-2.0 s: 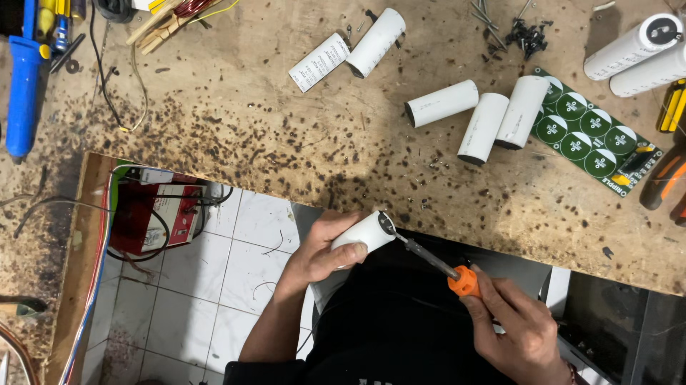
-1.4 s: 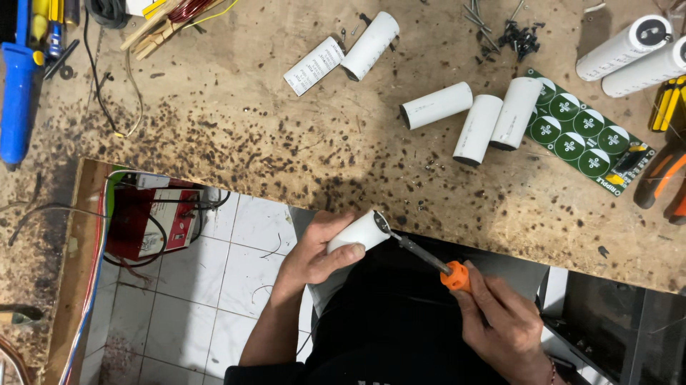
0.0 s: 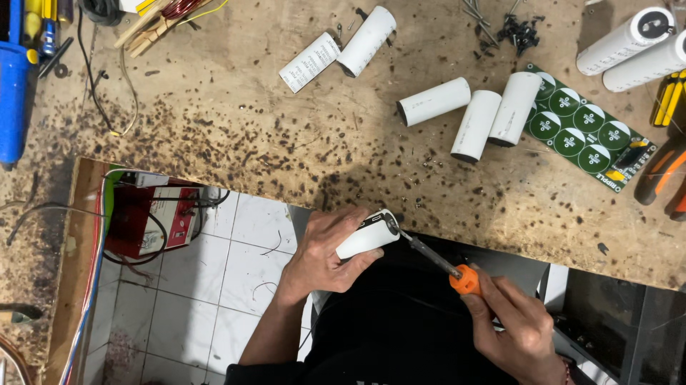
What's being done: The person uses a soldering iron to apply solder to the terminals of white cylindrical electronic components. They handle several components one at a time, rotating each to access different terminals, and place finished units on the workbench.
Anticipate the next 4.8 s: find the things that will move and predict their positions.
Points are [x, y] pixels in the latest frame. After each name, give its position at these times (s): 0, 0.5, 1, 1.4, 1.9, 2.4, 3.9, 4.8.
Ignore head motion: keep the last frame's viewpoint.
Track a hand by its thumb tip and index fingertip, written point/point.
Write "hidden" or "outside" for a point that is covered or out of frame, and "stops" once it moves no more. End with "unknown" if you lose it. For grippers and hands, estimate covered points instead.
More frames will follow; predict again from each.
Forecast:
orange-handled soldering iron: [462, 278] [504, 269] [463, 284] [461, 283] [452, 288] [476, 271] [461, 277] [498, 253]
left hand: [382, 251]/[368, 216] [378, 250]/[367, 215] [356, 213]/[366, 207] [344, 218]/[363, 209] [335, 235]/[355, 232] [349, 236]/[355, 233] [345, 229]/[370, 245] [348, 228]/[370, 246]
right hand: [470, 294]/[477, 272] [506, 274]/[501, 276] [470, 297]/[478, 278] [465, 296]/[474, 276] [452, 302]/[469, 282] [475, 287]/[488, 276] [467, 289]/[479, 269] [498, 269]/[509, 251]

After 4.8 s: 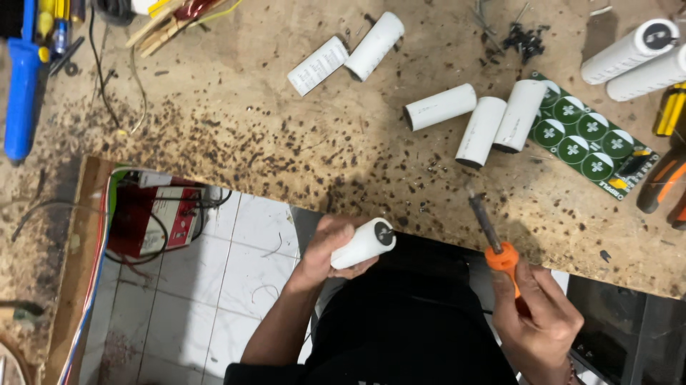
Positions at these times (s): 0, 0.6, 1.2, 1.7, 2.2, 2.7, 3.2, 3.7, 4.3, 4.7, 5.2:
orange-handled soldering iron: [501, 257] [470, 272] [478, 276] [472, 282] [469, 279] [466, 277] [465, 279] [473, 280] [465, 283] [466, 281] [464, 277]
white cylindrical capacitor: [363, 243] [358, 233] [361, 227] [365, 240] [365, 241] [365, 247] [365, 245] [364, 247] [361, 252] [361, 250] [367, 237]
left hand: [353, 231]/[374, 249] [347, 219]/[382, 249] [367, 246]/[360, 209] [361, 260]/[364, 216] [360, 260]/[371, 221] [362, 263]/[364, 222] [359, 260]/[365, 222] [357, 262]/[373, 227] [353, 261]/[375, 235] [350, 256]/[378, 238] [385, 266]/[382, 223]
right hand: [500, 273]/[512, 255] [475, 285]/[487, 270] [481, 294]/[494, 274] [475, 292]/[489, 274] [472, 288]/[486, 273] [470, 286]/[480, 272] [470, 294]/[482, 274] [471, 290]/[489, 272] [468, 294]/[479, 276] [469, 286]/[481, 272] [472, 288]/[479, 269]

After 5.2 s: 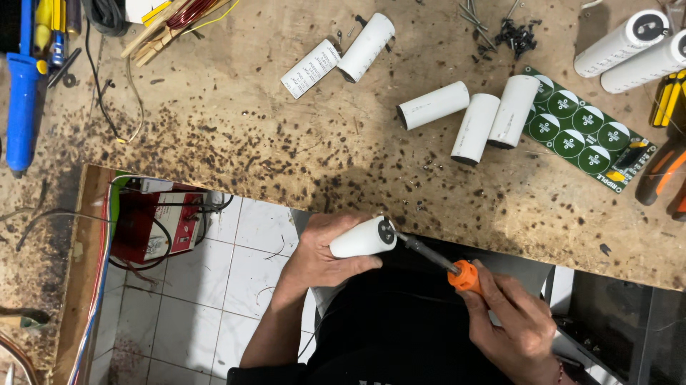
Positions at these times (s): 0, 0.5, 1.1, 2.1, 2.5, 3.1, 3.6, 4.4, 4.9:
orange-handled soldering iron: [462, 275] [494, 266] [467, 278] [462, 288] [463, 280] [493, 245] [523, 265] [469, 277] [465, 276]
left hand: [382, 266]/[378, 223] [357, 247]/[374, 214] [347, 220]/[368, 245] [352, 247]/[352, 227] [353, 242]/[351, 223] [351, 241]/[360, 256] [343, 218]/[366, 249] [352, 227]/[370, 232] [355, 235]/[366, 225]
right hand: [470, 286]/[477, 267] [500, 280]/[504, 265] [471, 290]/[481, 271] [469, 307]/[478, 276] [464, 287]/[478, 274] [491, 258]/[500, 240] [521, 270]/[513, 276] [472, 288]/[483, 269] [471, 287]/[480, 269]

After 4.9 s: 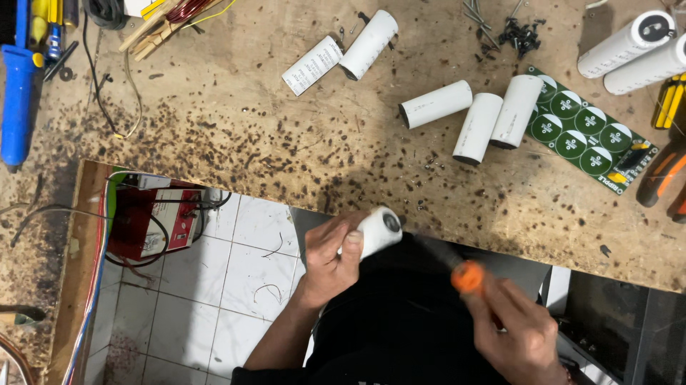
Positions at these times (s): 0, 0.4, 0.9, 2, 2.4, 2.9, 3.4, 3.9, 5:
orange-handled soldering iron: [466, 276] [547, 265] [559, 261] [492, 267] [476, 274] stops
white cylindrical capacitor: [373, 233] [375, 210] [435, 135] [423, 122] stops
white cylindrical capacitor: [369, 44] [369, 44] [369, 44] [377, 206] [362, 222] [375, 213] [379, 221] [381, 215] [386, 226]
left hand: [358, 235]/[368, 225] [364, 210]/[377, 191] [439, 152]/[431, 123] [385, 223]/[366, 184] [387, 222]/[357, 198] [393, 221]/[369, 192] [362, 225]/[375, 208] [375, 221]/[369, 198] [378, 237]/[376, 214]
right hand: [472, 287]/[482, 269] [542, 277]/[533, 270] [555, 275]/[550, 264] [488, 282]/[503, 259] [476, 289]/[491, 268] [478, 289]/[492, 266] [478, 288]/[489, 270] [475, 284]/[489, 268] [472, 279]/[491, 267]

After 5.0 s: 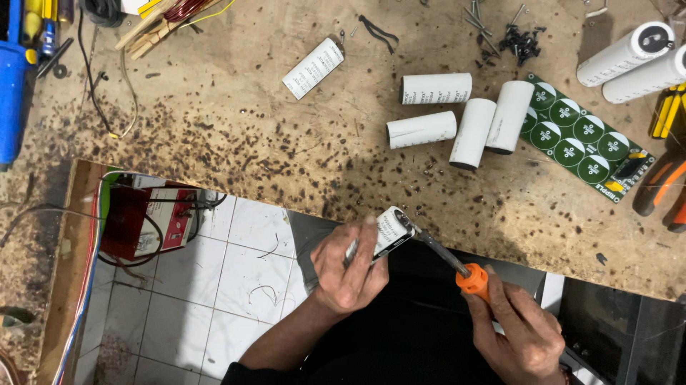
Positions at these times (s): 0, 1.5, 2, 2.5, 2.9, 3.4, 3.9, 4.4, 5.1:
orange-handled soldering iron: [472, 279] [462, 274] [459, 276] [461, 273] [492, 246] [484, 281] [474, 285] [465, 282] [500, 261]
white cylindrical capacitor: [383, 234] [384, 228] [384, 229] [385, 227] [409, 257] [385, 232] [385, 238] [384, 229] [373, 225]
left hand: [374, 245]/[373, 223] [362, 238]/[374, 222] [377, 229]/[374, 223] [376, 227]/[375, 222] [391, 268]/[399, 257] [394, 232]/[377, 216] [368, 248]/[378, 231] [361, 239]/[378, 223] [383, 233]/[363, 201]
right hand: [468, 288]/[487, 276] [462, 287]/[477, 269] [458, 291]/[466, 267] [458, 287]/[473, 264] [504, 259]/[503, 271] [489, 296]/[501, 274] [474, 296]/[489, 276] [463, 296]/[482, 275] [506, 278]/[516, 260]

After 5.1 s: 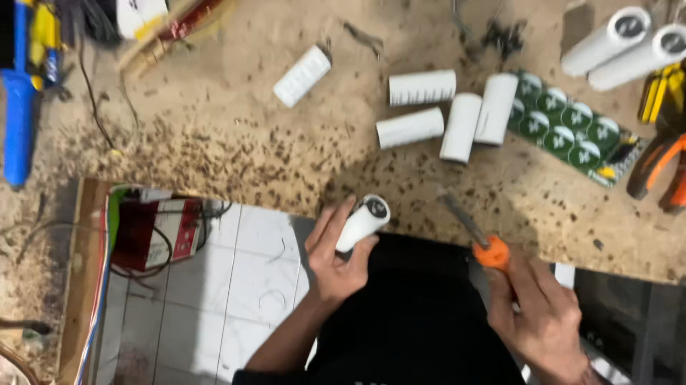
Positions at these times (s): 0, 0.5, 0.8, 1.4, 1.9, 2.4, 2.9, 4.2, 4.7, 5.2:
orange-handled soldering iron: [490, 251] [464, 270] [464, 270] [462, 269] [492, 248] [469, 267] [461, 271] [461, 268] [462, 270] [466, 272]
white cylindrical capacitor: [362, 222] [362, 229] [361, 230] [360, 232] [366, 228] [360, 231] [358, 234] [354, 233] [358, 237] [360, 238]
left hand: [373, 230]/[352, 201] [370, 241]/[355, 209] [368, 243]/[356, 208] [366, 249]/[352, 211] [372, 244]/[358, 212] [355, 238]/[362, 215] [363, 244]/[355, 213] [347, 238]/[360, 212] [344, 231]/[370, 227] [346, 228]/[364, 247]
right hand: [496, 268]/[505, 250] [470, 281]/[482, 262] [470, 280]/[481, 259] [473, 274]/[477, 261] [495, 261]/[497, 257] [473, 281]/[483, 262] [468, 285]/[477, 262] [466, 283]/[475, 258] [468, 280]/[477, 257] [472, 276]/[482, 259]

